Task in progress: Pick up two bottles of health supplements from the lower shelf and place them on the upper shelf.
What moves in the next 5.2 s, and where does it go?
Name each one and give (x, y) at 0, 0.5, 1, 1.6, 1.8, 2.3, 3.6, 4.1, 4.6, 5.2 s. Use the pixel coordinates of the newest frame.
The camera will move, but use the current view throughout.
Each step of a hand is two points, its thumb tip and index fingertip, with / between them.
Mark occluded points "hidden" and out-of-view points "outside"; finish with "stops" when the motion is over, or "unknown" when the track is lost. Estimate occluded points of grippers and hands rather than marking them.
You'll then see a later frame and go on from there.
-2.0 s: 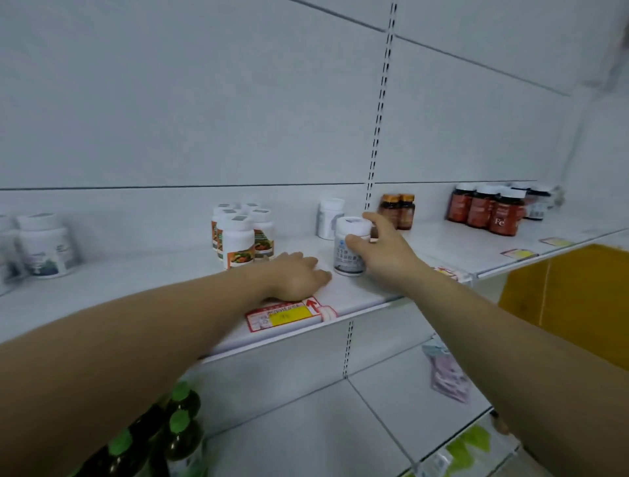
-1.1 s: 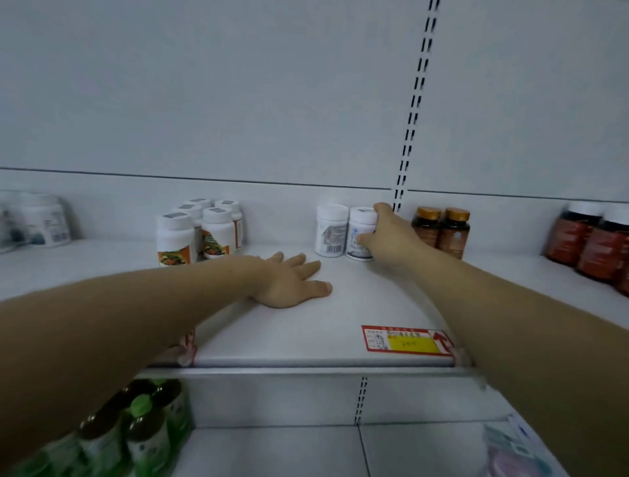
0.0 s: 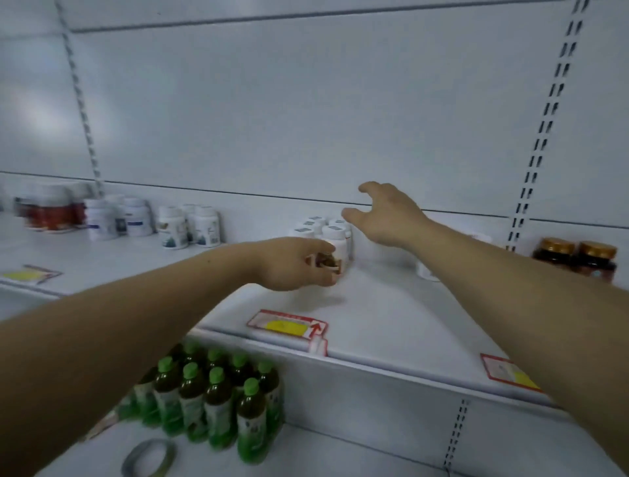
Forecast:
left hand: (337, 276)/(335, 250) outside outside outside outside outside outside outside outside outside
right hand: (342, 208)/(358, 185) outside outside outside outside outside outside outside outside outside

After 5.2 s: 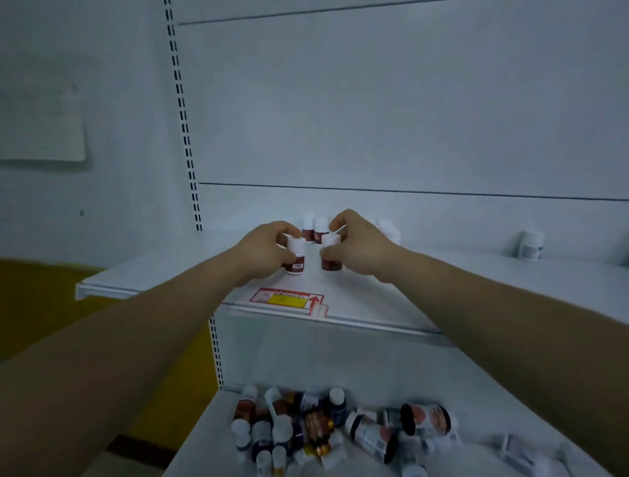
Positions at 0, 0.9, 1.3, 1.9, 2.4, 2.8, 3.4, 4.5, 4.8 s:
small white bottle with maroon label: (294, 255) (306, 234) stops
small white bottle with maroon label: (331, 252) (322, 233) (322, 227) (324, 232) stops
small white bottle with yellow label: (263, 463) (263, 463) (263, 463) (263, 463) (263, 463) (262, 462) (261, 469) outside outside
small white bottle with maroon label: outside outside outside outside outside outside (302, 471) hidden hidden
left hand: (295, 255)/(302, 234) (299, 233)/(303, 221) (302, 243)/(295, 221) (218, 361)/(219, 313) outside outside/(266, 440) (255, 474)/(252, 460) outside outside
right hand: (318, 249)/(329, 229) (317, 238)/(327, 222) (308, 236)/(323, 212) (236, 294)/(255, 256) (247, 452)/(260, 411) outside/(282, 458) (304, 472)/(295, 447) unknown

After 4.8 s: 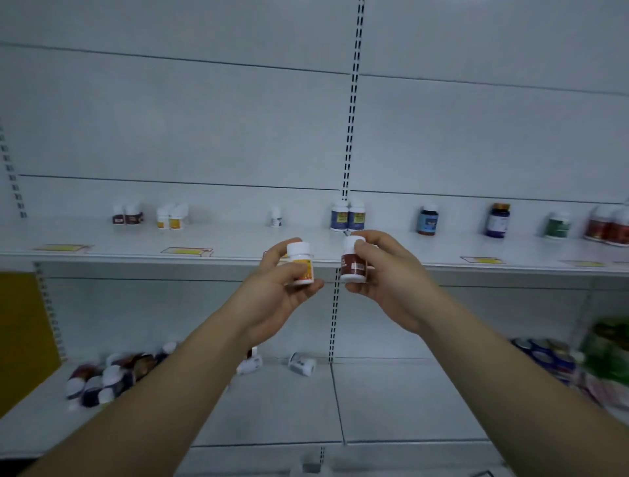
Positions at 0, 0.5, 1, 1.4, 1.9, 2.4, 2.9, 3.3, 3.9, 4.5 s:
small white bottle with yellow label: (300, 263) (172, 233) (147, 221) (159, 220) stops
small white bottle with maroon label: (354, 260) (235, 227) (183, 223) (177, 221) (137, 224) (111, 217) stops
left hand: (304, 264)/(306, 244) (181, 244)/(180, 220) (152, 229)/(152, 213) (161, 225)/(160, 209) (95, 231)/(93, 227) (87, 237)/(89, 228) (88, 238)/(90, 228) (56, 227)/(63, 225) outside (30, 423)/(30, 407)
right hand: (353, 242)/(346, 237) (235, 226)/(233, 215) (181, 227)/(183, 213) (174, 227)/(179, 212) (136, 230)/(138, 214) (109, 220)/(115, 207) (109, 217)/(119, 203) (86, 222)/(109, 214) outside/(2, 290) (78, 378)/(96, 367)

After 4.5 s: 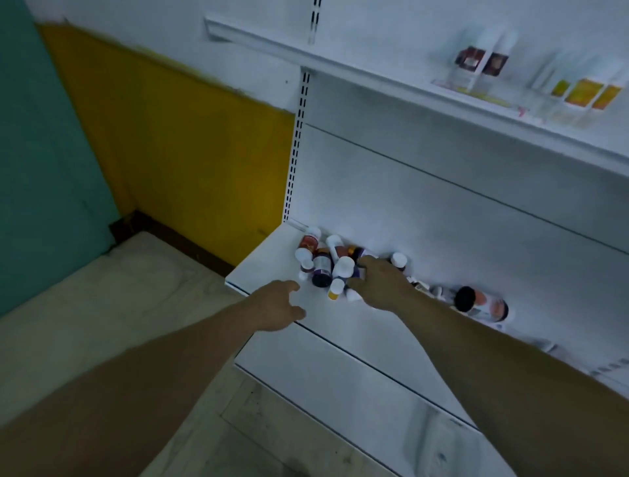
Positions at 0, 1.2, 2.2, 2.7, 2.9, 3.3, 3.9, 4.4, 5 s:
purple bottle with gold cap: (321, 269) (328, 252) hidden hidden hidden hidden hidden outside outside
white bottle with blue and gold label: (343, 269) (371, 257) hidden hidden hidden hidden outside outside outside
left hand: (307, 309)/(297, 282) (317, 263)/(314, 252) unknown
right hand: (348, 277)/(358, 268) (382, 239)/(384, 222) unknown

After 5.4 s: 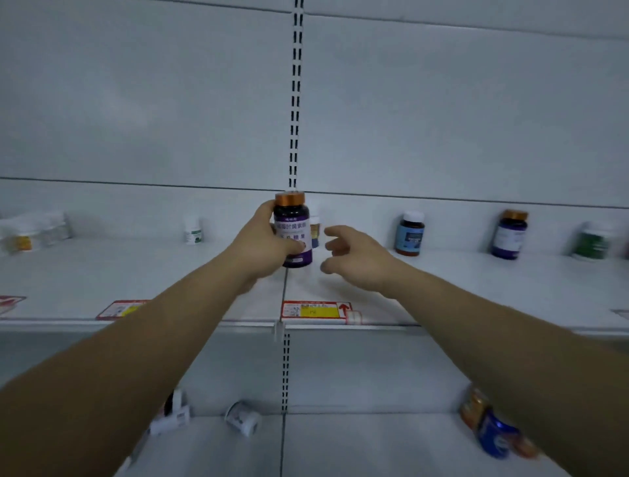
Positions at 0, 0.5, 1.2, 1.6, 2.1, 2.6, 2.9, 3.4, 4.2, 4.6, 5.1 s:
purple bottle with gold cap: (292, 229) (596, 264) (572, 262) (542, 242) (533, 237) (563, 232) (563, 232) hidden hidden hidden hidden
left hand: (304, 246)/(287, 203) (622, 294)/(590, 231) (590, 276)/(563, 232) (549, 254)/(534, 209) (539, 249)/(521, 203) (588, 272)/(543, 244) (565, 311)/(508, 271) outside outside outside outside
right hand: (317, 264)/(320, 228) (611, 315)/(602, 288) (620, 282)/(608, 270) (576, 272)/(558, 260) (574, 274)/(557, 261) (572, 247)/(567, 249) (510, 254)/(487, 240) outside/(73, 383) outside outside outside

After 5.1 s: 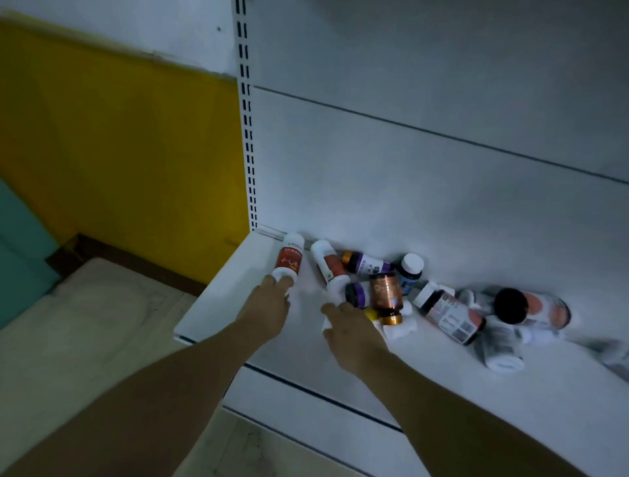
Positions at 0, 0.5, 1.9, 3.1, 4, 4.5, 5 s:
small white bottle with maroon label: (282, 291) (316, 254) outside outside outside outside hidden
small white bottle with yellow label: (328, 324) (414, 265) outside outside outside outside hidden
left hand: (290, 298)/(289, 274) (303, 244)/(316, 243) outside outside outside/(348, 361) (385, 366)/(363, 312) (346, 280)/(343, 263)
right hand: (329, 324)/(325, 309) (415, 254)/(404, 224) outside outside unknown

